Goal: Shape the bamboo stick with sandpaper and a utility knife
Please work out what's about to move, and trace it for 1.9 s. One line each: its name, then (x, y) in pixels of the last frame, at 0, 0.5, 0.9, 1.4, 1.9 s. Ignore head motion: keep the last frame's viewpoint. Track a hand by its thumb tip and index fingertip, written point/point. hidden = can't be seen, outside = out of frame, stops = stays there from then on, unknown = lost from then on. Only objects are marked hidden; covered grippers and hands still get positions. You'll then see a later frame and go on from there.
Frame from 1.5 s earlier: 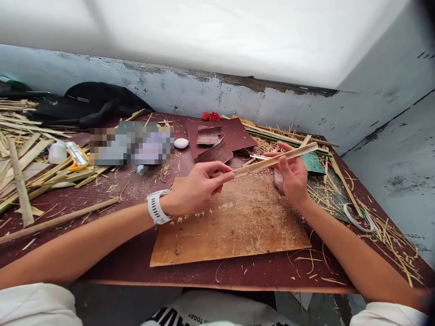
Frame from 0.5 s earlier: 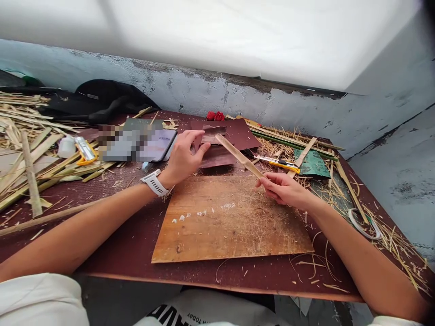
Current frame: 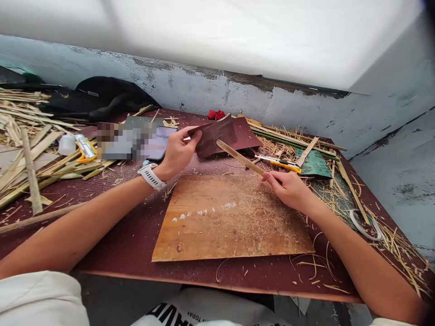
flat bamboo stick: (246, 162) (248, 161) (246, 156) (246, 161) (238, 170)
brown sandpaper sheet with green backing: (215, 137) (223, 141) (218, 142) (225, 150) hidden
left hand: (203, 134)/(206, 132) (219, 158)/(221, 131) (211, 136)/(203, 154) (222, 157)/(226, 142) unknown
right hand: (263, 176)/(262, 185) (265, 174)/(264, 183) (267, 171)/(265, 170) (269, 172)/(269, 179) (255, 184)/(253, 177)

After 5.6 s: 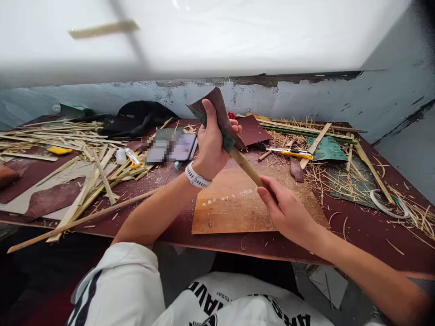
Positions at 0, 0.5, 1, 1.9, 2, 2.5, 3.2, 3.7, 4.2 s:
flat bamboo stick: (247, 168) (247, 162) (239, 163) (247, 163) (251, 161) (252, 166) (246, 171) (249, 175) (249, 173)
brown sandpaper sheet with green backing: (216, 118) (214, 117) (185, 104) (209, 117) (222, 121) (229, 133) (218, 132) (226, 135) (226, 134)
left hand: (205, 98)/(225, 118) (206, 88)/(223, 110) (195, 93)/(210, 108) (202, 98)/(221, 118) (207, 97)/(224, 120) (222, 109)/(233, 131) (222, 115)/(229, 136) (229, 116)/(233, 136) (224, 112)/(231, 132)
right hand: (257, 188)/(252, 182) (262, 182)/(255, 186) (260, 183)/(249, 180) (262, 182)/(252, 178) (262, 180)/(254, 177) (263, 181)/(256, 180) (260, 188)/(255, 190) (264, 194)/(262, 201) (260, 189)/(258, 198)

